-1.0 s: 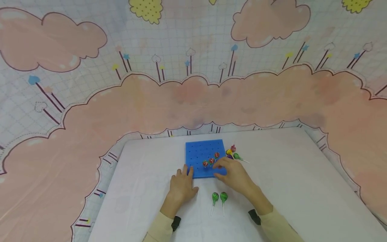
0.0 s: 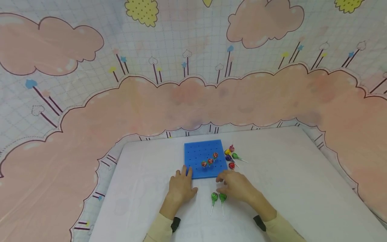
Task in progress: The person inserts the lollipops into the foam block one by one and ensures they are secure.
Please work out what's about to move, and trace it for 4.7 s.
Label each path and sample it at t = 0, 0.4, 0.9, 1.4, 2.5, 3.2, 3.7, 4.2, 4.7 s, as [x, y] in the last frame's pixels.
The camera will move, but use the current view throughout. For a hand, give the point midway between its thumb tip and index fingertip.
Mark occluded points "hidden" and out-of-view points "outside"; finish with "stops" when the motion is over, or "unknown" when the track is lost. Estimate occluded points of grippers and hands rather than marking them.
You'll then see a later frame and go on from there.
green and red lollipop: [223, 198] [223, 198] [222, 197] [222, 196] [223, 189] [221, 184] [221, 179] [220, 172] [219, 166]
right hand: [212, 187] [213, 192] [213, 195] [214, 197] [214, 191] [213, 185] [213, 180] [212, 173] [213, 168]

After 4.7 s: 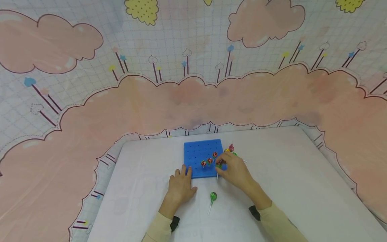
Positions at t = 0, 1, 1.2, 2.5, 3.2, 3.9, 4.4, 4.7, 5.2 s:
right hand: [212, 167] [211, 161] [211, 160] [211, 161] [210, 162] [209, 162] [208, 165] [207, 170] [206, 181]

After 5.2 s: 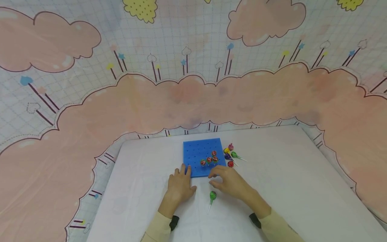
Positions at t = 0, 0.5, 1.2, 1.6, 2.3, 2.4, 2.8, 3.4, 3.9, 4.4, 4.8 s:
green and red lollipop: [213, 196] [213, 196] [212, 196] [212, 195] [213, 191] [213, 190] [216, 182] [220, 171] [221, 165] [222, 160] [223, 157]
right hand: [205, 181] [207, 187] [205, 193] [206, 195] [207, 194] [207, 192] [210, 184] [214, 172] [215, 166] [216, 160] [218, 157]

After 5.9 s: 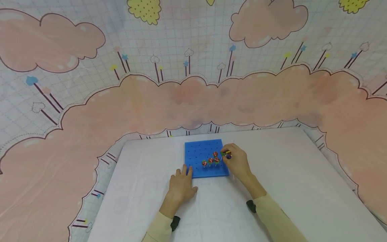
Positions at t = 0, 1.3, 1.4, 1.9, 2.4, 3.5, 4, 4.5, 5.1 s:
right hand: [218, 154] [215, 157] [215, 157] [215, 157] [218, 154] [229, 154] stops

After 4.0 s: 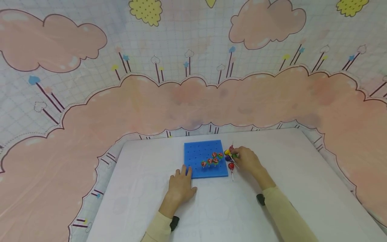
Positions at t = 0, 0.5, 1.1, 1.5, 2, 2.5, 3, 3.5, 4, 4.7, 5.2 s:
green and red lollipop: [235, 156] [236, 156] [237, 155] [236, 151] [231, 149] [229, 150] [227, 152] [225, 155] [224, 158] [222, 160] [222, 161]
right hand: [229, 157] [230, 158] [229, 155] [230, 151] [226, 149] [225, 151] [223, 153] [221, 156] [219, 159] [218, 162] [218, 163]

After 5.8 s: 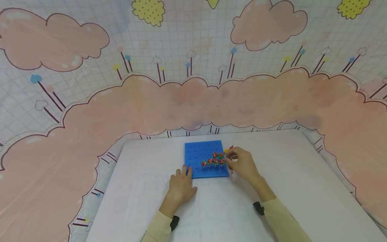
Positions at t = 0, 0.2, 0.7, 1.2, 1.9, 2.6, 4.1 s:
pink lollipop: [232, 148] [232, 148] [232, 148] [232, 149] [232, 148] [233, 147] [223, 141]
right hand: [222, 157] [225, 154] [229, 151] [229, 149] [227, 151] [227, 149] [218, 141]

